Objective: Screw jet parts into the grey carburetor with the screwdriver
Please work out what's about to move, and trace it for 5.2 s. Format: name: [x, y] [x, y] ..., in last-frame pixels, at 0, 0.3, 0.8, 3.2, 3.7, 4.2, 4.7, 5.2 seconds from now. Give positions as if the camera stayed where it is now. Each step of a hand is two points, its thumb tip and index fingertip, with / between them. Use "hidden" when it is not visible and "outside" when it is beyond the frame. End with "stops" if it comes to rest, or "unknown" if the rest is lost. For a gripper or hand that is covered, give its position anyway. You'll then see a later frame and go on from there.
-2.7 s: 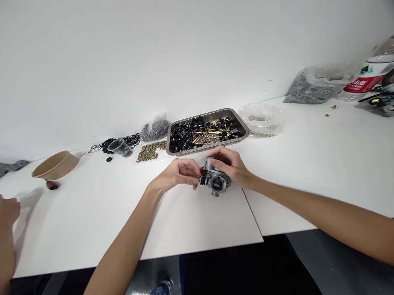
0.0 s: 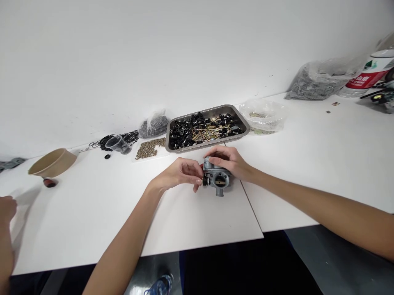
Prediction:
grey carburetor: [217, 177] [219, 184] [220, 188] stops
red-handled screwdriver: [202, 166] [202, 166] [201, 165] [126, 158] stops
left hand: [203, 183]/[200, 178] [195, 159]/[192, 162] [201, 169]/[201, 168] [118, 155]/[121, 156] [116, 156]/[119, 157] [117, 155]/[119, 157] stops
right hand: [208, 159]/[205, 159] [205, 167]/[203, 168] [205, 172]/[202, 173] unknown

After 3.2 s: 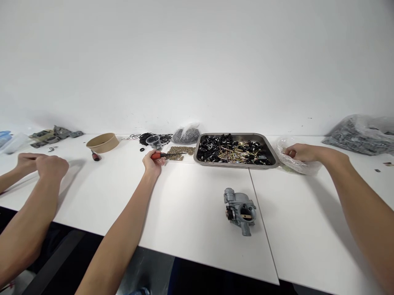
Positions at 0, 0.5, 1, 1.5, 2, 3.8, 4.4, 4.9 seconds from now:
round brass valve plate: hidden hidden hidden hidden [285, 147] [248, 211] stops

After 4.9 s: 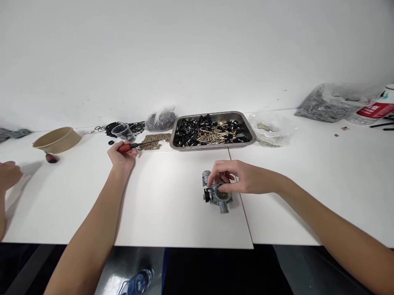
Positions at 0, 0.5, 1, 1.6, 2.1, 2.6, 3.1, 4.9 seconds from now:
red-handled screwdriver: [132, 146] [130, 144] [160, 149] [171, 154] [172, 154] [172, 155] [198, 121] hidden
small brass screw: hidden hidden [199, 152] [209, 161] [210, 162] [211, 164] [222, 152] hidden
left hand: [123, 142]/[123, 143] [121, 140]/[121, 142] [149, 139]/[152, 145] [160, 143]/[165, 150] [162, 142]/[165, 150] [163, 144]/[166, 151] [212, 99]/[204, 122] unknown
right hand: [219, 190]/[209, 188] [212, 164]/[209, 165] [212, 161]/[211, 157] [209, 167]/[206, 160] [209, 164]/[209, 165] [210, 165]/[211, 166] [219, 157]/[220, 157] [215, 212]/[202, 199]

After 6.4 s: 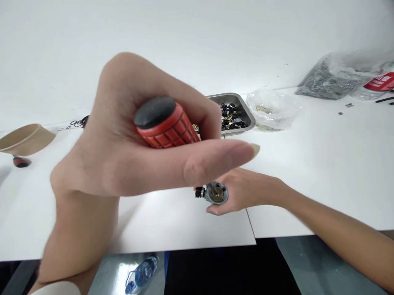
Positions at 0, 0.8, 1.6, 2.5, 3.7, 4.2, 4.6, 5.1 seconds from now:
red-handled screwdriver: hidden [218, 138] [232, 135] [226, 137] [223, 144] hidden hidden [226, 144]
small brass screw: hidden [218, 196] [216, 198] [216, 200] [215, 203] hidden hidden [218, 208]

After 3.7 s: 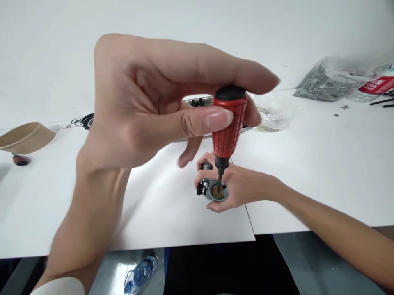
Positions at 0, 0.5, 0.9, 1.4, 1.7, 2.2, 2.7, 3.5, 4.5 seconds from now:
small brass screw: [218, 193] hidden hidden [220, 197] [219, 196] [224, 199] [223, 198] [225, 198] hidden

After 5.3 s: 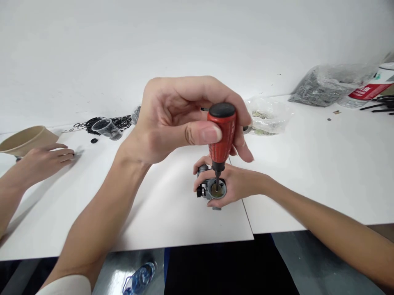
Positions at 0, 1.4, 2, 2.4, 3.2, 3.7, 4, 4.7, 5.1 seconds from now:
red-handled screwdriver: [220, 147] [235, 155] [218, 145] [220, 145] [225, 150] [230, 148] [223, 142] [226, 143] [221, 140]

